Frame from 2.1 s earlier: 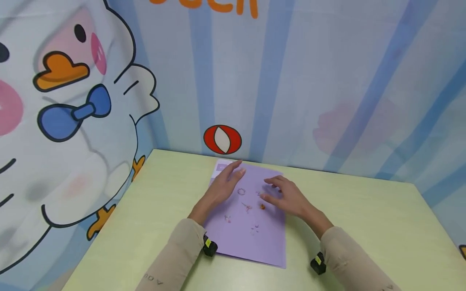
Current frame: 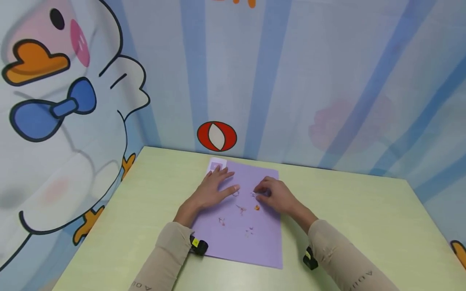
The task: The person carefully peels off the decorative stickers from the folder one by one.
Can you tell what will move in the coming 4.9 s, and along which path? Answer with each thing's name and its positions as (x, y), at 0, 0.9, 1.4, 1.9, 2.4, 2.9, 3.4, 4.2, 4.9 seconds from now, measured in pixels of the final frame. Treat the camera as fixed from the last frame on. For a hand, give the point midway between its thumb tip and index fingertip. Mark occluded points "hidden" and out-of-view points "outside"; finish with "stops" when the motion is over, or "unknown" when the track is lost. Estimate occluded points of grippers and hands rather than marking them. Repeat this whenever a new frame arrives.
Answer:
pale purple flower sticker: (254, 195) (253, 193) (262, 185) (297, 175) (304, 178) stops
right hand: (253, 191) (254, 189) (261, 180) (293, 176) (300, 176) (303, 175) (300, 173) (260, 192) (254, 203)

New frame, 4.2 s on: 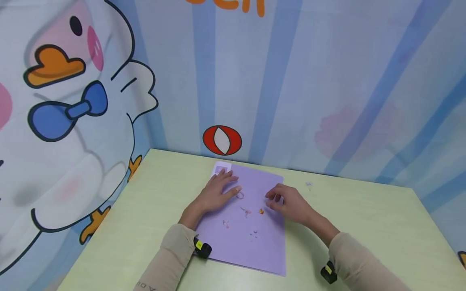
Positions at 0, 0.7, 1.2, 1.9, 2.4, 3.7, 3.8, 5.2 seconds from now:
small orange sticker: (261, 211) (260, 213) (260, 213) (261, 212) (262, 211) (314, 181) (318, 181) (321, 186)
right hand: (264, 196) (258, 207) (258, 207) (261, 206) (261, 205) (308, 177) (311, 177) (314, 179)

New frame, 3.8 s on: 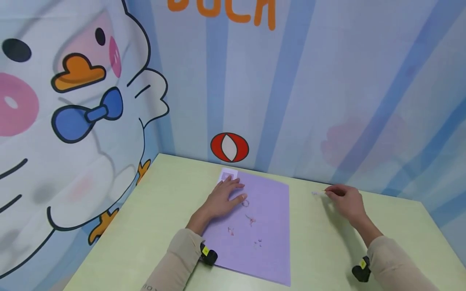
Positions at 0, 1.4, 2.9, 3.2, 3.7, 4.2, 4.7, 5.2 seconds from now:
right hand: (318, 187) (320, 190) (247, 199) (245, 199) (246, 199) (246, 200) (248, 199) (250, 199)

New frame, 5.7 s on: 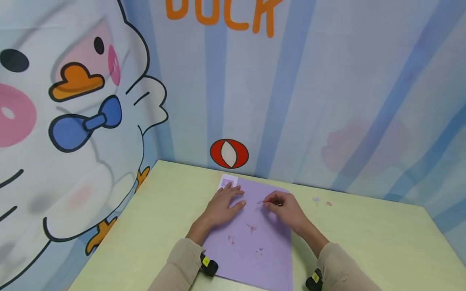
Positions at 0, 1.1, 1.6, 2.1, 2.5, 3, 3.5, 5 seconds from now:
ring-shaped wreath sticker: (260, 202) (327, 195) (345, 201) (343, 207) stops
right hand: (261, 199) (321, 189) (338, 195) (337, 200) (339, 200) (339, 195) (321, 188) (252, 219)

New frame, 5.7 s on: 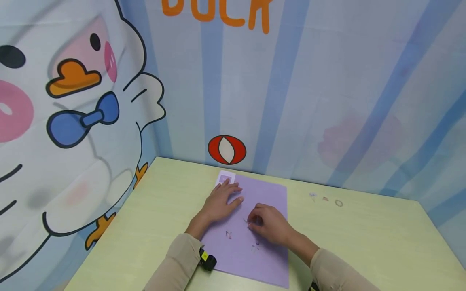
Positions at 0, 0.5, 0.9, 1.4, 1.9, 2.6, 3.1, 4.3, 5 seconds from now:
pink flower sprig sticker: (248, 222) (249, 224) (251, 220) (260, 211) (273, 200) (293, 194) (330, 189) (353, 205) (354, 205)
right hand: (247, 217) (248, 218) (251, 214) (260, 205) (269, 195) (290, 190) (323, 184) (346, 200) (348, 199)

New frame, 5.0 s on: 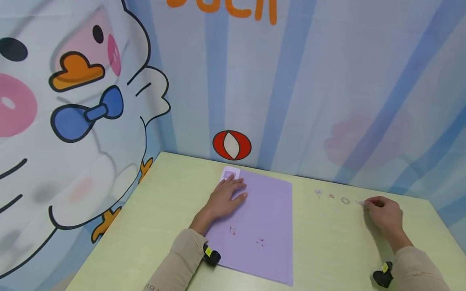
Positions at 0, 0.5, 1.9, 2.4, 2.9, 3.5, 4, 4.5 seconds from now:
right hand: (356, 197) (346, 194) (263, 220) (258, 233) stops

